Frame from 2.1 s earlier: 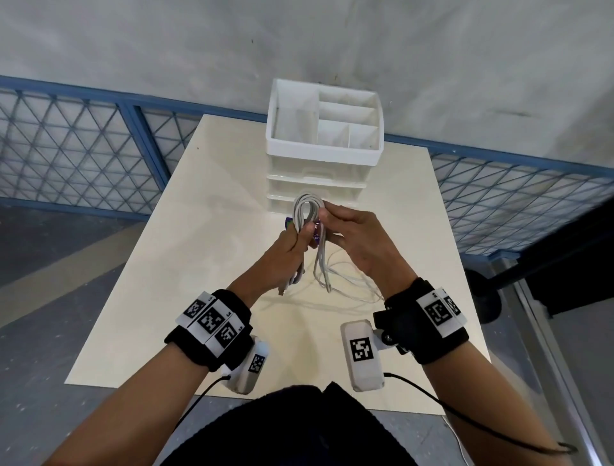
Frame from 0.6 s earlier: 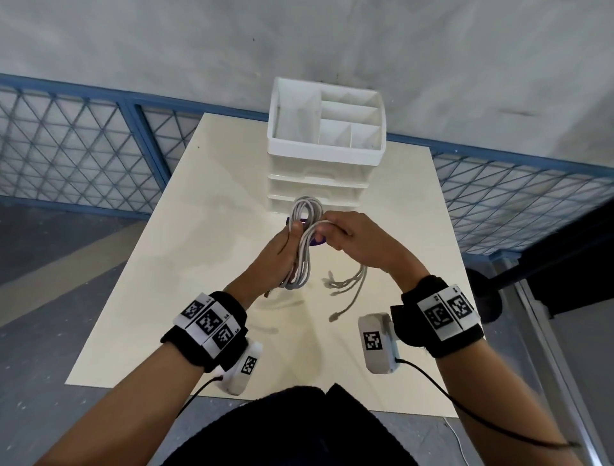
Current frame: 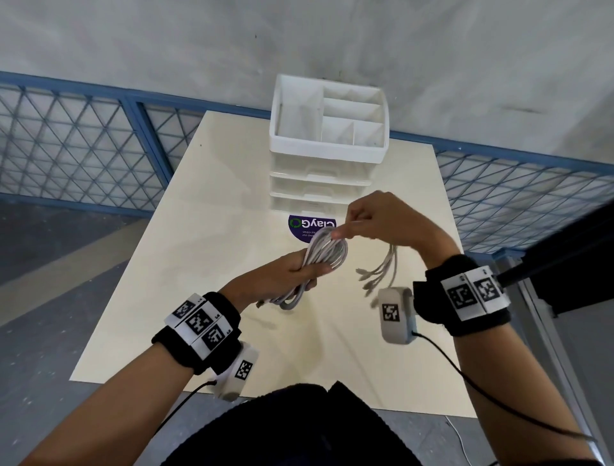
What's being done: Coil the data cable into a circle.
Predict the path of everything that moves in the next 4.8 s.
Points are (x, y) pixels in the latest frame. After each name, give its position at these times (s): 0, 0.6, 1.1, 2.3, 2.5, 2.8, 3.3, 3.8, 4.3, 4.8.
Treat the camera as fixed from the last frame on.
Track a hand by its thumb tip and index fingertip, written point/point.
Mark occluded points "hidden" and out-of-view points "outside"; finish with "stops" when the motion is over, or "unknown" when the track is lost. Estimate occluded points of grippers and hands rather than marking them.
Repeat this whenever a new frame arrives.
white data cable: (313, 264) (311, 265) (302, 230) (307, 249) (306, 251) (297, 250) (280, 233) (284, 232) (284, 238) (284, 232)
left hand: (330, 264)/(321, 272) (326, 269)/(315, 283) (307, 224)/(297, 255) (318, 232)/(326, 251) (326, 243)/(325, 262) (318, 248)/(312, 264) (300, 225)/(296, 251) (306, 225)/(304, 250) (306, 229)/(305, 253) (306, 221)/(312, 231)
right hand: (329, 232)/(348, 236) (329, 214)/(334, 223) (347, 205)/(336, 218) (323, 225)/(330, 229) (324, 226)/(332, 230) (322, 224)/(330, 236) (288, 288)/(288, 273) (301, 280)/(294, 274) (300, 257)/(295, 254) (302, 258)/(292, 239)

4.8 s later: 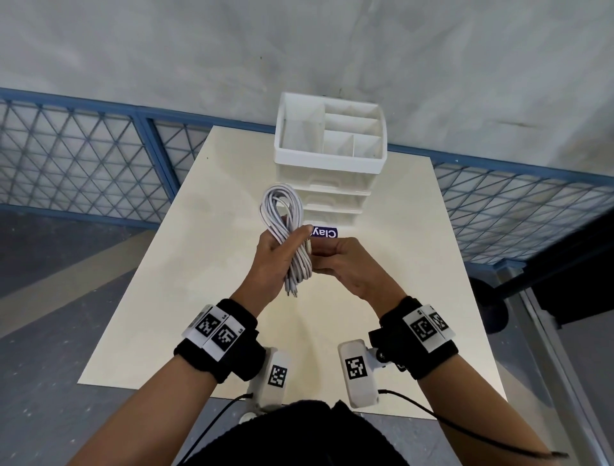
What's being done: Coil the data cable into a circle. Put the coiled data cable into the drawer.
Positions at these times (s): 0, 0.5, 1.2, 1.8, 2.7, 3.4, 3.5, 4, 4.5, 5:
white data cable: (289, 236) (307, 250) (301, 267) (288, 266) (345, 249) (351, 204) (332, 206) (315, 235) stops
clear plastic drawer: (321, 202) (321, 202) (321, 202) (321, 202) (321, 202) (318, 205) (317, 208) stops
left hand: (309, 226)/(315, 235) (328, 247)/(331, 244) (299, 235)/(308, 215) (283, 219)/(271, 235) (300, 195)/(322, 211) (304, 206)/(321, 217) (302, 214)/(318, 224) (305, 200)/(325, 215) (311, 206)/(324, 214) (310, 209)/(326, 218)
right hand: (306, 262)/(296, 244) (296, 296)/(285, 286) (291, 308)/(303, 304) (294, 286)/(302, 290) (338, 256)/(356, 260) (347, 202)/(359, 206) (333, 203)/(344, 205) (320, 228)/(331, 214) (325, 226)/(330, 214) (321, 207)/(330, 223)

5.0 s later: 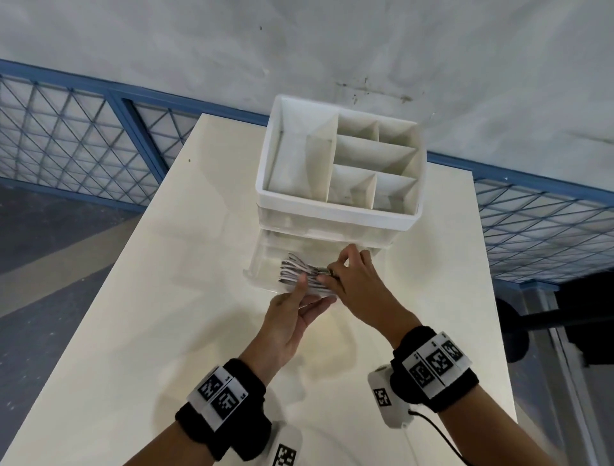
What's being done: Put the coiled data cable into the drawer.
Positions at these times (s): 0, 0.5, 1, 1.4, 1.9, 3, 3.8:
white data cable: (312, 276) (310, 275) (311, 274) (310, 272) (311, 269) (313, 261) (332, 245)
left hand: (304, 272)/(326, 282) (307, 279)/(326, 283) (310, 276)/(330, 278) (309, 276)/(330, 278) (309, 269)/(322, 287) (314, 262)/(321, 269) unknown
right hand: (319, 273)/(332, 280) (319, 276)/(328, 281) (321, 273)/(332, 284) (325, 270)/(324, 266) (328, 267)/(332, 278) (331, 266)/(342, 266) unknown

